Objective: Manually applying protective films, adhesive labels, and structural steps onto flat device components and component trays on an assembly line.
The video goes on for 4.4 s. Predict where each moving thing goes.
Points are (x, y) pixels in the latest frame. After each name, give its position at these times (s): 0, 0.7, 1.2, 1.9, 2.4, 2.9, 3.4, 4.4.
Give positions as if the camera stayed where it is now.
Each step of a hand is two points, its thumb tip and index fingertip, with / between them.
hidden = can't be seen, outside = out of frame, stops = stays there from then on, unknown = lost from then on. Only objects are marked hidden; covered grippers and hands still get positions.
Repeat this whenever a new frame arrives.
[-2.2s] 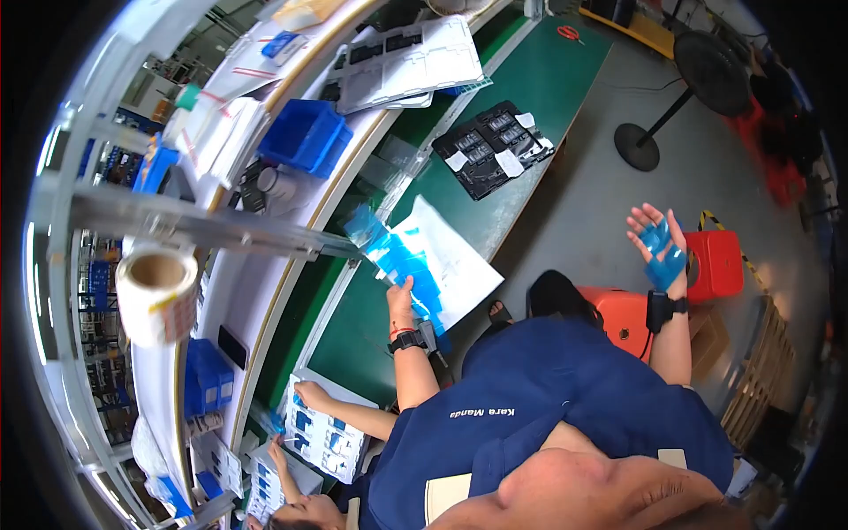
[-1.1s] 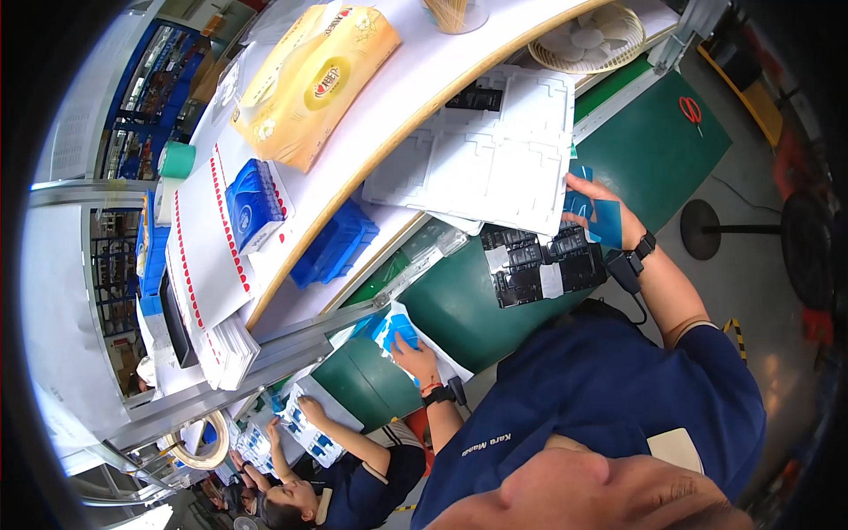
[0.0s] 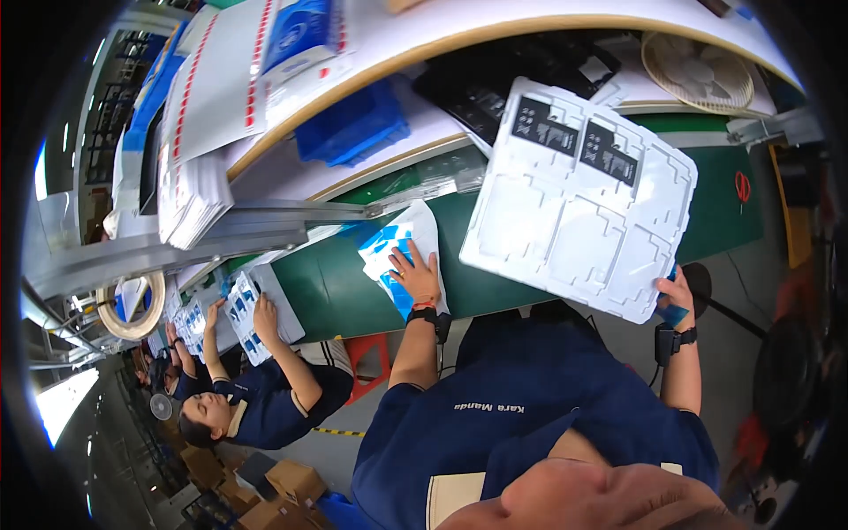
white plastic tray: (583, 199) (572, 225) (572, 229) (575, 246) (540, 248) (539, 224) stops
black L-shaped battery: (608, 155) (599, 187) (602, 190) (600, 209) (534, 208) (526, 191) stops
black L-shaped battery: (545, 129) (532, 163) (540, 160) (539, 189) (484, 214) stops
small blue film piece: hidden hidden hidden hidden hidden hidden (673, 193) (707, 197)
small blue film piece: (673, 313) (662, 323) (654, 333) (660, 338) (664, 299) (664, 261) (686, 226) (714, 213)
white paper with blue film sheets: (404, 262) (425, 250) stops
red plastic stool: (632, 402) (632, 402) (632, 402) (632, 402) (632, 402) (632, 402) (632, 402) (583, 391)
left hand: (433, 255)/(407, 241) (465, 249)/(453, 233) (473, 249)/(452, 231) (481, 245)/(449, 224) (458, 247)/(451, 227) (452, 252)/(451, 241) (515, 358)/(528, 357) (554, 343)/(555, 340)
right hand: (659, 283)/(648, 257) (642, 303)/(629, 278) (636, 312)/(625, 286) (640, 320)/(629, 302) (621, 277)/(610, 272) (634, 229)/(634, 224) (665, 188)/(651, 182) (722, 190)/(697, 170)

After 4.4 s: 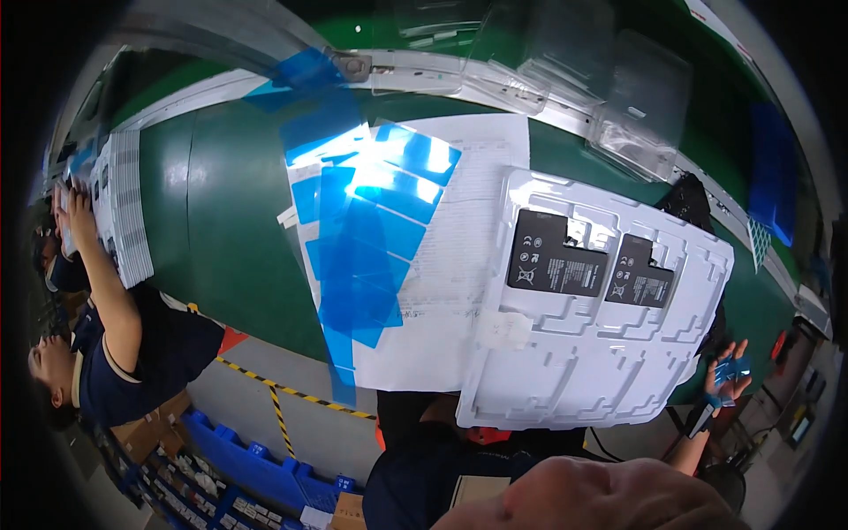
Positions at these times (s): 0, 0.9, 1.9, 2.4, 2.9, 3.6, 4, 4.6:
small blue film piece: (731, 370) (726, 347) (716, 431) (682, 425) (655, 443) (594, 364) (633, 338) (636, 268)
small blue film piece: (725, 388) (715, 377) (683, 448) (622, 409) (579, 381) (559, 345) (511, 352) (541, 357)
red plastic stool: (485, 435) hidden (532, 367) (532, 367) (532, 367) (532, 367) (532, 367) hidden
left hand: (478, 370)/(480, 365) (502, 292)/(506, 279) (591, 424)/(606, 399) (618, 410)/(623, 400) (587, 389)/(598, 373) (563, 359)/(560, 353) (499, 361)/(512, 350) (524, 378)/(525, 367)
right hand: (747, 382)/(744, 338) (743, 354)/(735, 312) (746, 438)/(757, 400) (721, 434)/(728, 383) (703, 455)/(716, 380) (607, 369)/(610, 360) (649, 341)/(651, 332) (652, 271)/(657, 271)

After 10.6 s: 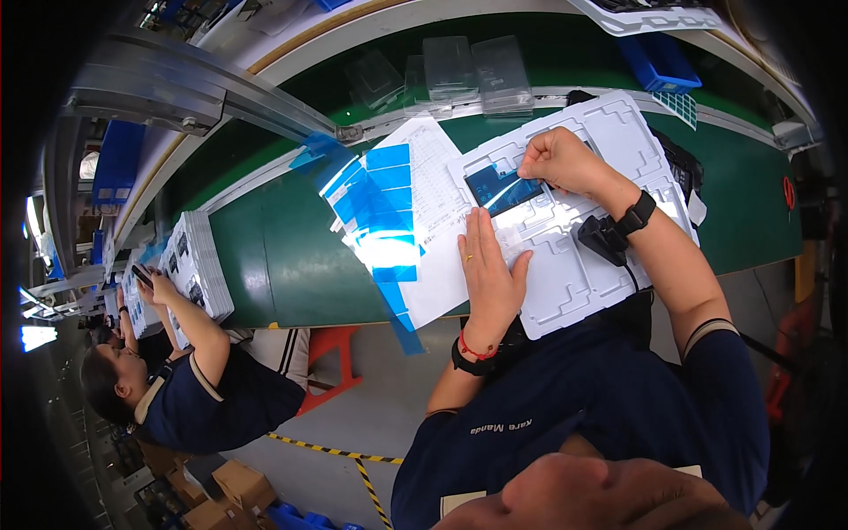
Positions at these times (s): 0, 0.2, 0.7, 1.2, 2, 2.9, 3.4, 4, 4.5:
white plastic tray: (572, 215) (572, 215) (572, 215) (572, 215) (572, 215) (572, 215) (572, 215) (586, 206) (595, 207)
black L-shaped battery: (588, 158) (588, 158) (588, 158) (588, 158) (574, 170) (514, 192) (505, 191) (523, 170) hidden
black L-shaped battery: (504, 189) (504, 189) (504, 189) (504, 189) (504, 189) (504, 189) (495, 189) (501, 172) hidden
small blue film piece: hidden hidden hidden (587, 157) (554, 160) (505, 182) (496, 183) (505, 166) hidden
small blue film piece: (504, 188) (505, 188) (505, 189) (500, 190) (495, 187) (495, 187) (491, 186) (490, 169) hidden
right hand: (520, 171)/(528, 173) (518, 173)/(525, 173) (520, 176)/(525, 175) (522, 180)/(527, 175) (586, 174)/(569, 144) (532, 192)/(517, 170) (528, 192)/(510, 168) (626, 196)/(640, 163) (653, 228)/(671, 217)

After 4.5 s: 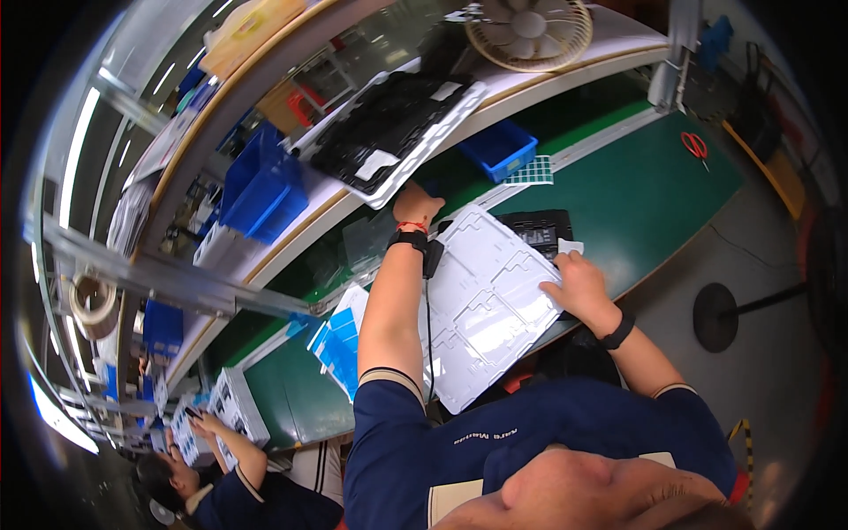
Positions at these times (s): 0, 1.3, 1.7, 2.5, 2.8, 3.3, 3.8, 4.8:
white plastic tray: (484, 302) (645, 211) (657, 175) (645, 180) stops
black L-shaped battery: hidden hidden (430, 211) (430, 211) (430, 211) (430, 211) (438, 210) (438, 226)
white paper with blue film sheets: (342, 342) (342, 342) (342, 342) (340, 388) (359, 374) (370, 349) (376, 341) (377, 343)
long blue film sheet: (338, 347) (338, 347) (336, 357) (332, 375) (350, 351) (356, 323) (368, 322) (352, 339)
left hand: (440, 204)/(409, 189) (564, 227)/(543, 206) (360, 378)/(323, 383) (428, 389)/(398, 373) (349, 412)/(344, 397) (375, 368)/(379, 346) (446, 376)/(441, 362) (449, 363)/(431, 329)
right hand: (547, 289)/(561, 271) (703, 273)/(703, 249) (714, 197)/(728, 181) (384, 352)/(351, 357) (399, 336)/(391, 344) (407, 292)/(385, 295) (429, 201)/(441, 188) (417, 210)/(420, 194)

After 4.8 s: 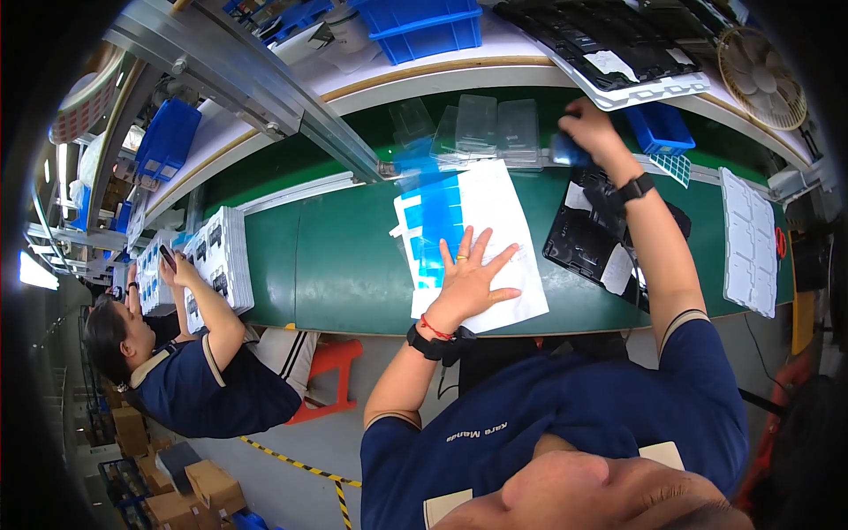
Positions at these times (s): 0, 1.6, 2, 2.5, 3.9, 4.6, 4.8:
black L-shaped battery: (570, 148) (502, 203) stops
black L-shaped battery: (570, 152) (515, 205) stops
small blue film piece: (570, 148) (502, 203) stops
white paper with blue film sheets: (470, 245) (435, 249) (451, 255) (463, 234) (473, 227) stops
long blue film sheet: (436, 225) (421, 217) (428, 217) (459, 207) (652, 259) (597, 264) (636, 247)
left hand: (519, 297)/(516, 251) (421, 274)/(385, 256) (432, 271)/(411, 260) (450, 278)/(433, 264) (589, 322)/(587, 314) (567, 299)/(535, 249) (591, 311)/(546, 248)
right hand: (557, 124)/(564, 110) (607, 325)/(604, 289) (617, 307)/(618, 273) (568, 287)/(568, 247) (631, 322)/(635, 306) (628, 324)/(639, 271) (616, 324)/(617, 299)

